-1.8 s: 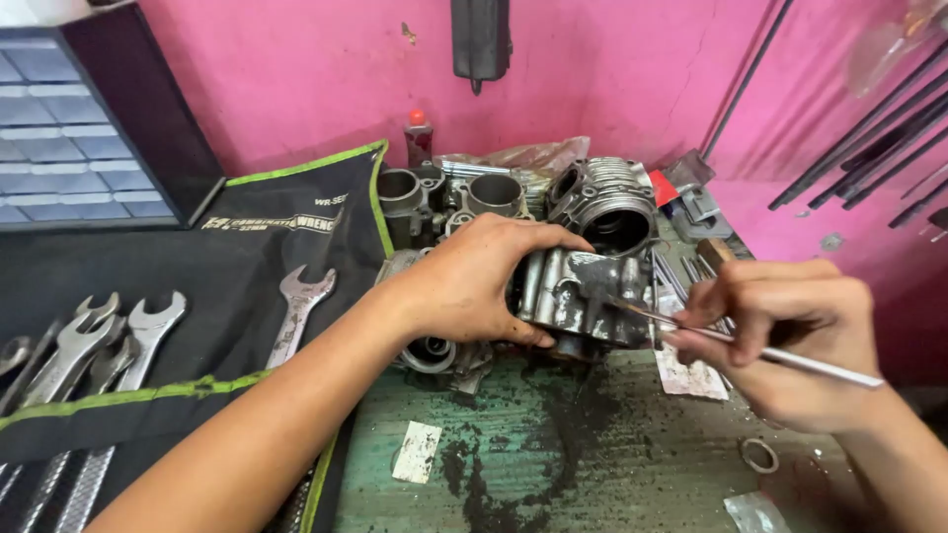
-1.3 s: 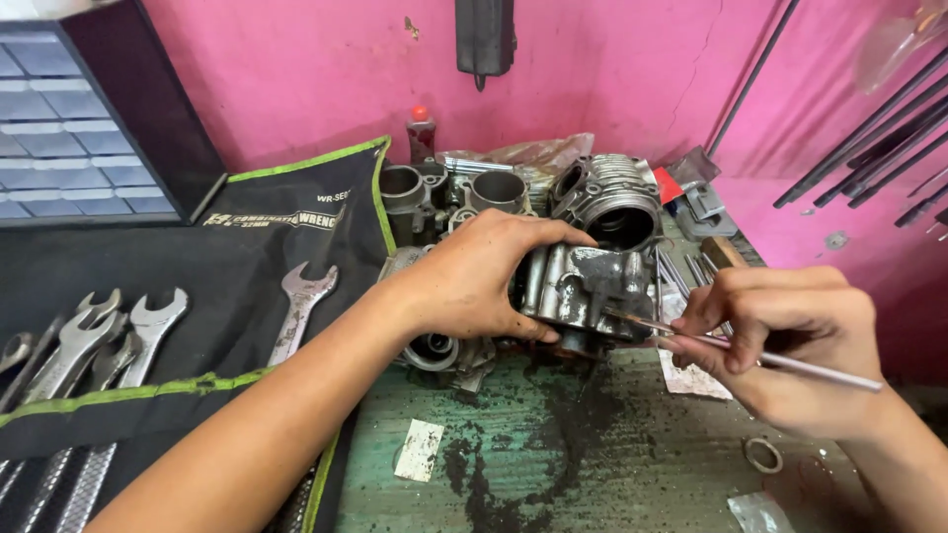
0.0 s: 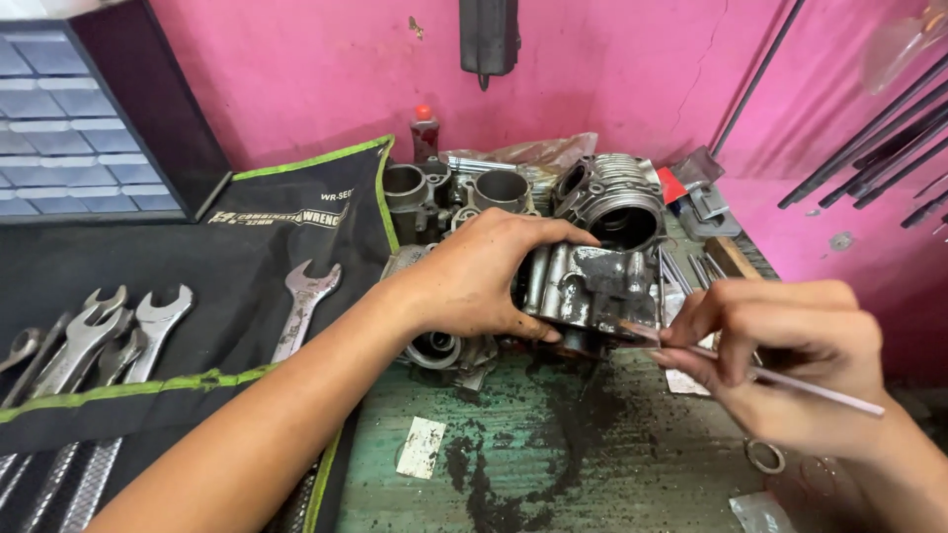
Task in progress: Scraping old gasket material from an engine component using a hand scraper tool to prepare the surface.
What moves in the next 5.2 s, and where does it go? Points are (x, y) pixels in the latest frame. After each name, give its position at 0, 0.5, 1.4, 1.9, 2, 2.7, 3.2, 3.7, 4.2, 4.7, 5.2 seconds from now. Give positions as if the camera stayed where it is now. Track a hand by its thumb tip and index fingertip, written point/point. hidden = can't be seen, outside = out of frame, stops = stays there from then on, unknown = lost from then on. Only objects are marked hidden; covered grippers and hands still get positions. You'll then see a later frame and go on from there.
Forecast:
thin metal-handled scraper tool: (748, 369) (735, 328) (775, 341) (787, 352) (766, 367) (742, 375) (702, 340) (649, 283) (623, 306) (649, 282) (635, 291)
grimy engine cylinder block: (592, 296) (590, 297) (593, 296) (589, 295) (590, 295) (590, 295) (591, 291) (573, 289) (566, 284) (576, 293) (575, 295)
left hand: (556, 346)/(596, 248) (554, 346)/(593, 245) (554, 347)/(595, 247) (551, 347)/(593, 248) (552, 346)/(594, 248) (552, 345)/(594, 247) (556, 346)/(597, 215) (555, 348)/(595, 210) (553, 343)/(595, 216) stops
right hand: (657, 360)/(752, 388) (664, 329)/(723, 360) (721, 346)/(805, 365) (721, 344)/(806, 382) (710, 369)/(789, 390) (689, 372)/(775, 397) (643, 337)/(702, 374) (666, 260)/(627, 305) (642, 281)/(613, 329) (668, 275)/(626, 306) (654, 273)/(616, 311)

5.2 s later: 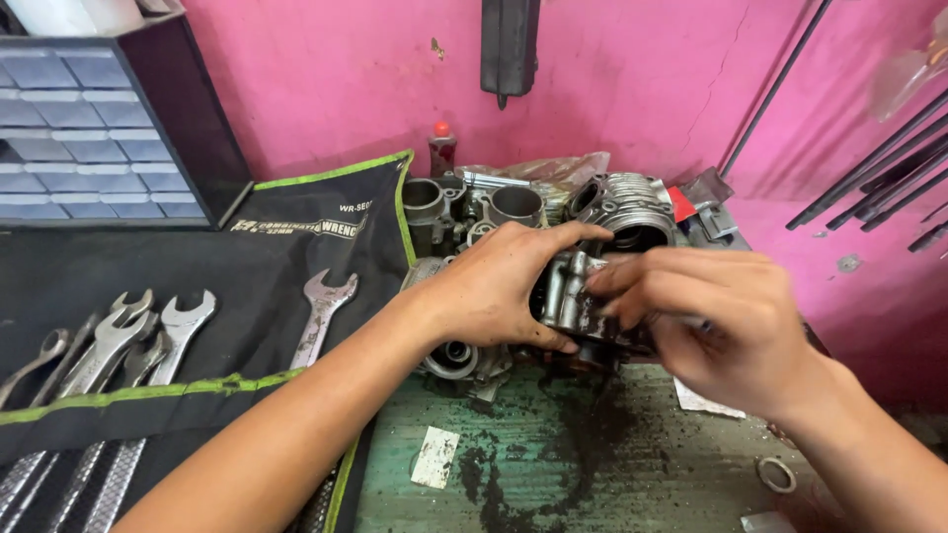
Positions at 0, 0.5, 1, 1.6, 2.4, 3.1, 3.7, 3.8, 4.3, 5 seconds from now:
thin metal-handled scraper tool: (652, 305) (665, 283) (704, 295) (708, 237) (684, 236) (690, 229) (698, 229) (712, 230) (705, 235) (702, 212)
grimy engine cylinder block: (590, 308) (594, 305) (594, 303) (607, 307) stops
left hand: (572, 357)/(611, 234) (570, 357)/(610, 236) (571, 356)/(612, 233) (569, 358)/(613, 243) (577, 362)/(611, 249) (583, 344)/(607, 195) (580, 348)/(601, 170) (584, 343)/(597, 160) stops
right hand: (670, 288)/(633, 324) (667, 284)/(644, 305) (653, 308)/(686, 328) (676, 253)/(701, 256) (673, 230)/(705, 234) (679, 220)/(712, 223) (682, 222)/(713, 236) (683, 221)/(716, 245) (678, 221)/(703, 249) (694, 202)/(726, 202)

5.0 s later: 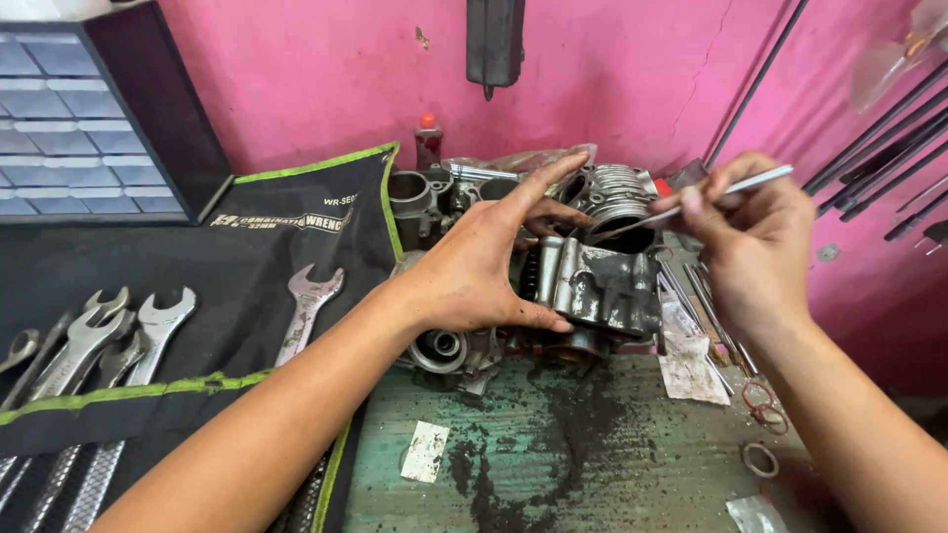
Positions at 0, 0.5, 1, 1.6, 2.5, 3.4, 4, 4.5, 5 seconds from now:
thin metal-handled scraper tool: (689, 206) (689, 213) (725, 196) (731, 197) (715, 215) (720, 212) (717, 207) (710, 210) (713, 218)
grimy engine cylinder block: (597, 293) (600, 294) (596, 294) (598, 294) (606, 310) stops
left hand: (570, 338)/(586, 152) (573, 340)/(587, 162) (568, 344)/(588, 169) (571, 341)/(586, 171) (572, 358)/(604, 196) (568, 351)/(603, 184) (570, 351)/(602, 187) stops
right hand: (682, 196)/(713, 196) (676, 209)/(704, 206) (704, 182)/(739, 198) (713, 190)/(751, 198) (691, 218)/(703, 216) (699, 206)/(732, 205) (690, 207)/(724, 200) (690, 206)/(724, 200) (692, 216)/(728, 216)

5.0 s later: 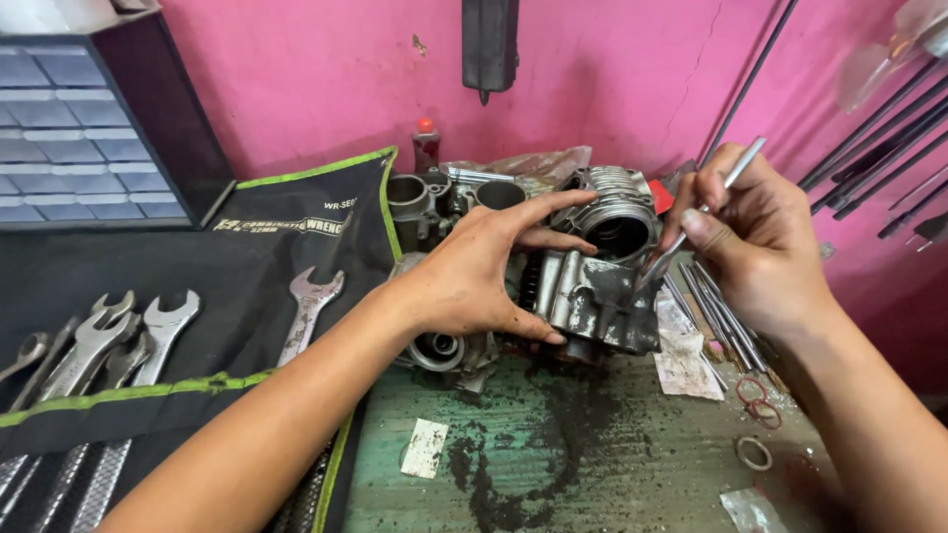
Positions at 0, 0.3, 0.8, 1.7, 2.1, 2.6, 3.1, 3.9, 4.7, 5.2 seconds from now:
thin metal-handled scraper tool: (699, 215) (719, 205) (708, 215) (705, 214) (708, 214) (711, 216) (717, 201) (708, 199) (704, 202) (683, 217)
left hand: (560, 348)/(590, 192) (559, 347)/(589, 188) (553, 349)/(602, 225) (559, 341)/(594, 263) (558, 340)/(593, 262) (556, 338)/(590, 262) (556, 338)/(590, 262) (556, 338)/(587, 259) (554, 335)/(554, 274) (558, 337)/(552, 273)
right hand: (679, 213)/(713, 212) (696, 199)/(735, 210) (681, 220)/(716, 223) (680, 221)/(714, 220) (684, 216)/(721, 219) (695, 211)/(728, 223) (707, 189)/(737, 192) (693, 187)/(719, 196) (690, 190)/(721, 192) (672, 214)/(697, 208)

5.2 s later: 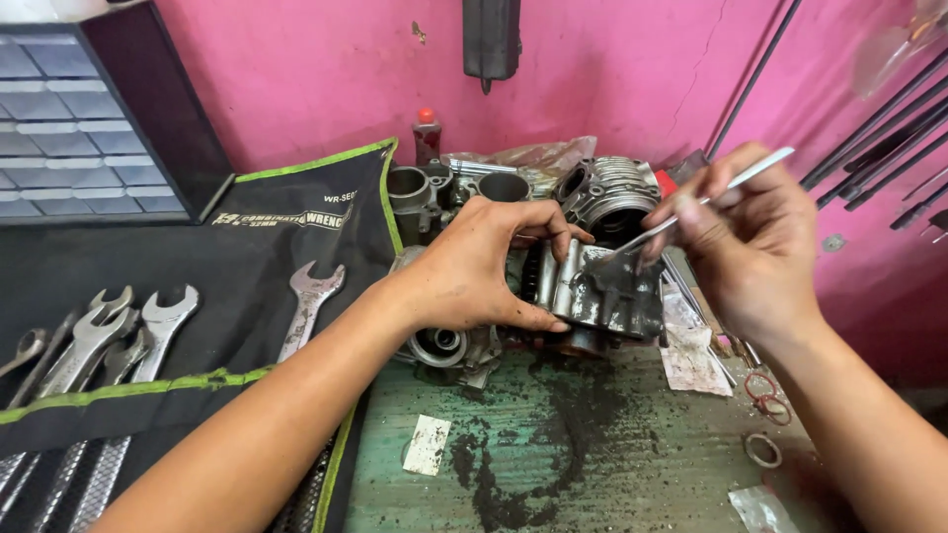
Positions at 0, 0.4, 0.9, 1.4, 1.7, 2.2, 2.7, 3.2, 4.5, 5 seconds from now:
thin metal-handled scraper tool: (692, 207) (694, 202) (704, 204) (726, 189) (711, 200) (722, 191) (756, 175) (728, 192) (690, 204) (708, 206)
right hand: (680, 205)/(707, 199) (680, 194)/(710, 182) (690, 192)/(718, 181) (717, 174)/(740, 169) (695, 197)/(709, 185) (705, 187)/(715, 174) (747, 162)/(762, 156) (709, 194)/(706, 137) (668, 201)/(708, 184) (683, 192)/(728, 179)

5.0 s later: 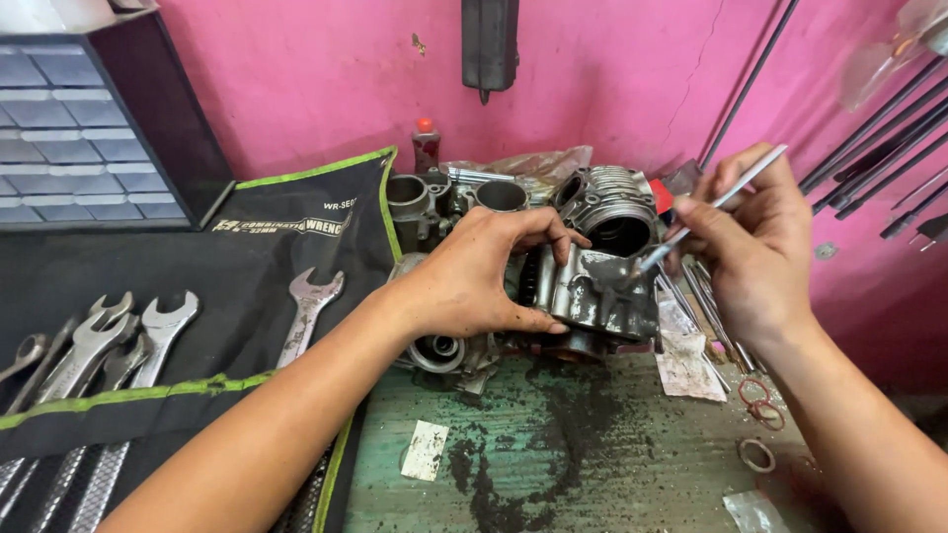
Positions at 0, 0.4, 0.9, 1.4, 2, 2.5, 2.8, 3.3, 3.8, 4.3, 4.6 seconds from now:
thin metal-handled scraper tool: (702, 215) (709, 214) (727, 210) (709, 206) (688, 217) (697, 216) (695, 216) (698, 217) (700, 221) (699, 222) (707, 221)
right hand: (678, 201)/(721, 188) (679, 201)/(730, 190) (701, 197)/(747, 202) (696, 202)/(734, 199) (672, 208)/(707, 206) (673, 213)/(706, 212) (682, 208)/(719, 206) (670, 216)/(707, 214) (669, 217)/(710, 214) (669, 212)/(711, 213) (676, 209)/(715, 209)

